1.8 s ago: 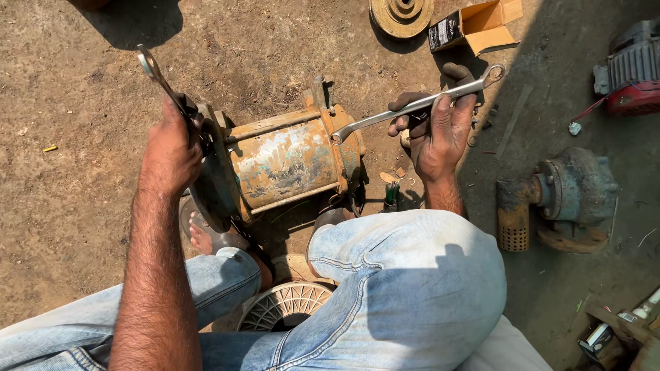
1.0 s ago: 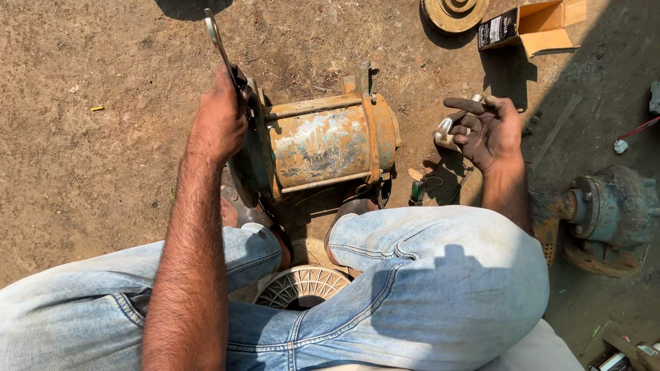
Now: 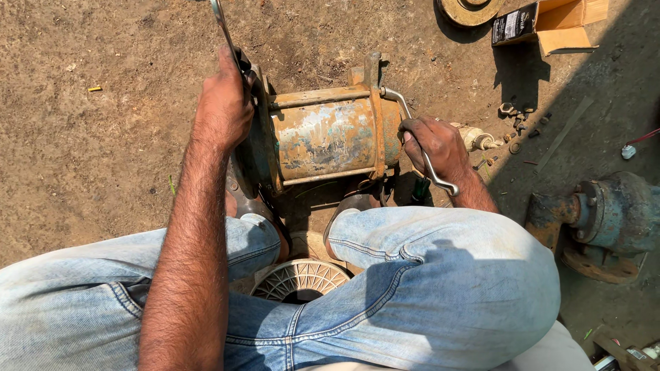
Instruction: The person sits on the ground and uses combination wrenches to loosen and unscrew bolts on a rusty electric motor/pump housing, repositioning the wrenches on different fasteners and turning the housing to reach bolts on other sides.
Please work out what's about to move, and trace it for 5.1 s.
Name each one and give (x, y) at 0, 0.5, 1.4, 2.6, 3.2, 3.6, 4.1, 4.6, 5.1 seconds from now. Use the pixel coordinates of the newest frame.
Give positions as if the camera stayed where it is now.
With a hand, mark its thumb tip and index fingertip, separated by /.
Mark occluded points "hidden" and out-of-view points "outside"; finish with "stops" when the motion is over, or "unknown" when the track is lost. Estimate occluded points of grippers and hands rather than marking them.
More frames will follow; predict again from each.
silver offset ring wrench: (417, 139) (415, 43) (406, 46) (414, 47) (408, 76) (458, 115) (415, 149) (397, 50) (449, 69)
dark combination wrench: (229, 43) (229, 47) (240, 53) (242, 57) (260, 150) (247, 86) (234, 52) (237, 78) (275, 74)
left hand: (239, 69)/(236, 63) (246, 92)/(227, 42) (241, 72)/(240, 81) (252, 98)/(240, 56) (276, 127)/(269, 117) (266, 87)/(258, 95) (253, 69)/(249, 93) (257, 99)/(255, 98) (269, 99)/(262, 88)
right hand: (407, 132)/(405, 124) (409, 35)/(406, 54) (405, 32)/outside (410, 38)/(416, 23) (412, 68)/(401, 73) (437, 102)/(436, 100) (399, 147)/(406, 136) (394, 22)/(394, 37) (451, 57)/(444, 66)

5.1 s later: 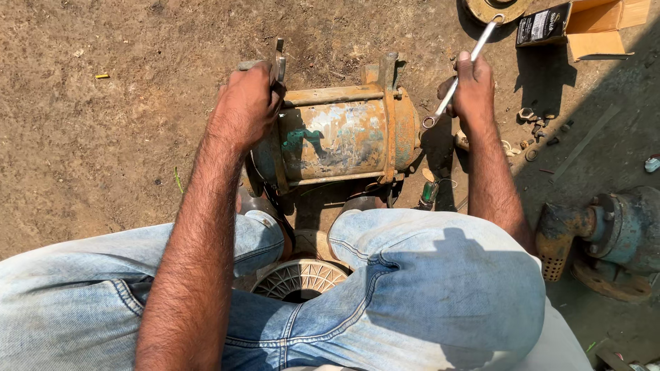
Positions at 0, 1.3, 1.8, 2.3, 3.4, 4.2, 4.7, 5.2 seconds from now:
silver offset ring wrench: (464, 68) (425, 148) (409, 45) (403, 63) (440, 145) (425, 46) (414, 59) (438, 37)
dark combination wrench: (280, 66) (238, 36) (249, 59) (268, 59) (256, 41) (265, 51) (270, 45) (280, 44)
left hand: (273, 92)/(267, 80) (253, 57)/(255, 68) (270, 78)/(266, 77) (276, 84)/(269, 69) (271, 68)/(273, 78) (273, 85)/(271, 78) (277, 83)/(274, 68) (279, 79)/(277, 66)
right hand: (468, 55)/(460, 64) (421, 157)/(418, 146) (418, 10)/(422, 32) (393, 46)/(401, 40) (424, 130)/(433, 141) (436, 3)/(436, 5) (415, 56)/(411, 52) (446, 27)/(436, 23)

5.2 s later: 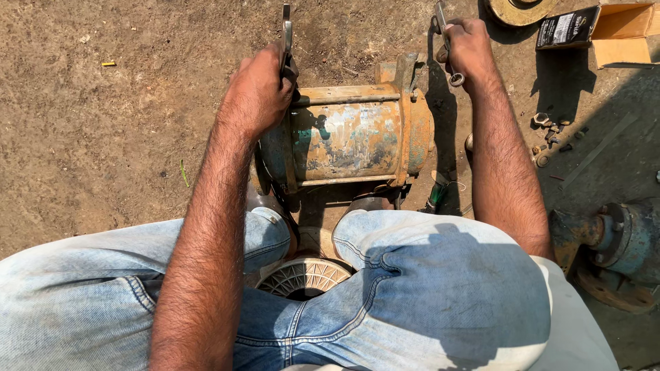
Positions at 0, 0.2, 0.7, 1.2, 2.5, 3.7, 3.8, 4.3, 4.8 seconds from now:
silver offset ring wrench: (445, 39) (499, 44) (441, 149) (437, 46) (442, 152) (445, 47) (463, 44) (497, 86) (486, 92)
dark combination wrench: (287, 43) (287, 39) (277, 34) (278, 43) (270, 37) (274, 36) (280, 36) (248, 28) (250, 32)
left hand: (286, 79)/(283, 65) (284, 77)/(278, 62) (281, 67)/(280, 61) (282, 73)/(280, 65) (280, 69)/(279, 69) (280, 64)/(272, 43) (278, 70)/(267, 49) (264, 68)/(255, 57) (264, 46)/(256, 52)
right hand: (454, 29)/(444, 25) (495, 49)/(495, 42) (429, 145)/(437, 149) (449, 11)/(446, 12) (425, 142)/(436, 146) (441, 45)/(438, 44) (459, 48)/(455, 46) (494, 80)/(490, 71) (480, 92)/(479, 81)

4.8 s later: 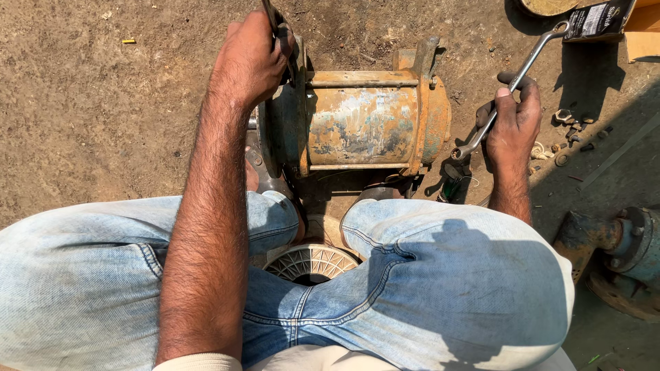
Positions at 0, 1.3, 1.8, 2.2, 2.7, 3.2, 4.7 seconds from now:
silver offset ring wrench: (509, 90) (451, 146) (454, 145) (455, 145) (496, 41) (552, 65) (546, 69)
left hand: (286, 34)/(277, 39) (290, 48)/(279, 38) (289, 49)/(276, 37) (290, 44)/(277, 44) (287, 49)/(275, 46) (291, 51)/(277, 51) (286, 53)/(275, 50)
right hand: (503, 90)/(502, 78) (437, 151)/(452, 148) (436, 152)/(451, 144) (438, 154)/(450, 142) (483, 47)/(482, 43) (525, 66)/(526, 55) (515, 69)/(518, 60)

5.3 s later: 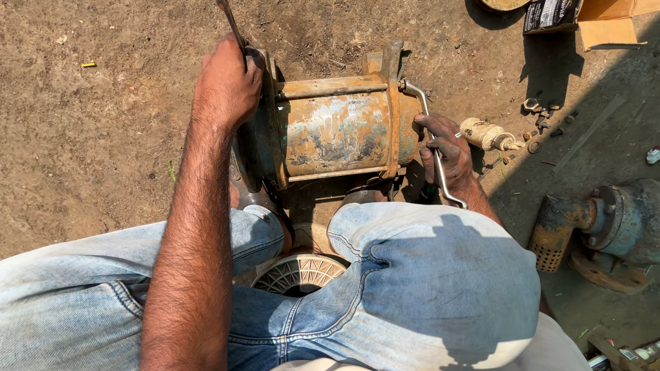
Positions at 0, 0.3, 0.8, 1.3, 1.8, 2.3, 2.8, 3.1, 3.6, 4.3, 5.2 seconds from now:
silver offset ring wrench: (433, 144) (430, 144) (416, 56) (446, 132) (423, 39) (405, 51) (491, 106) (428, 144) (457, 121) (445, 132) (398, 51)
right hand: (419, 142)/(432, 141) (415, 141)/(430, 138) (417, 45)/(416, 44) (430, 115)/(429, 111) (428, 1)/(435, 12) (416, 61)/(406, 43) (461, 83)/(470, 84) (411, 124)/(425, 123) (430, 96)/(436, 94) (424, 111)/(434, 110) (419, 34)/(415, 45)

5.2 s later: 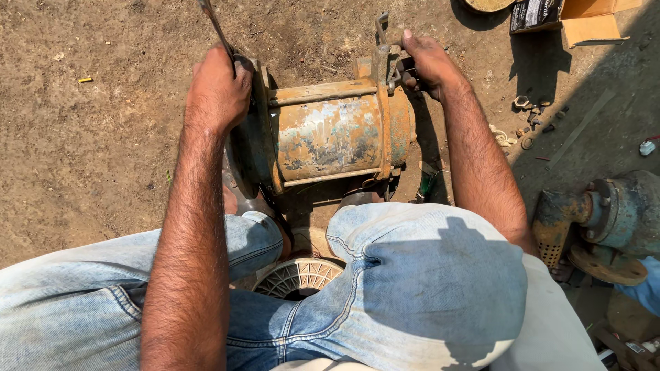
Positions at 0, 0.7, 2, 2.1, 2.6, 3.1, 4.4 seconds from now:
silver offset ring wrench: (390, 54) (448, 132) (424, 143) (425, 144) (404, 36) (497, 74) (428, 36)
right hand: (410, 36)/(406, 47) (424, 108)/(432, 107) (418, 126)/(413, 124) (417, 127)/(414, 124) outside (454, 75)/(454, 68) (421, 25)/(423, 21)

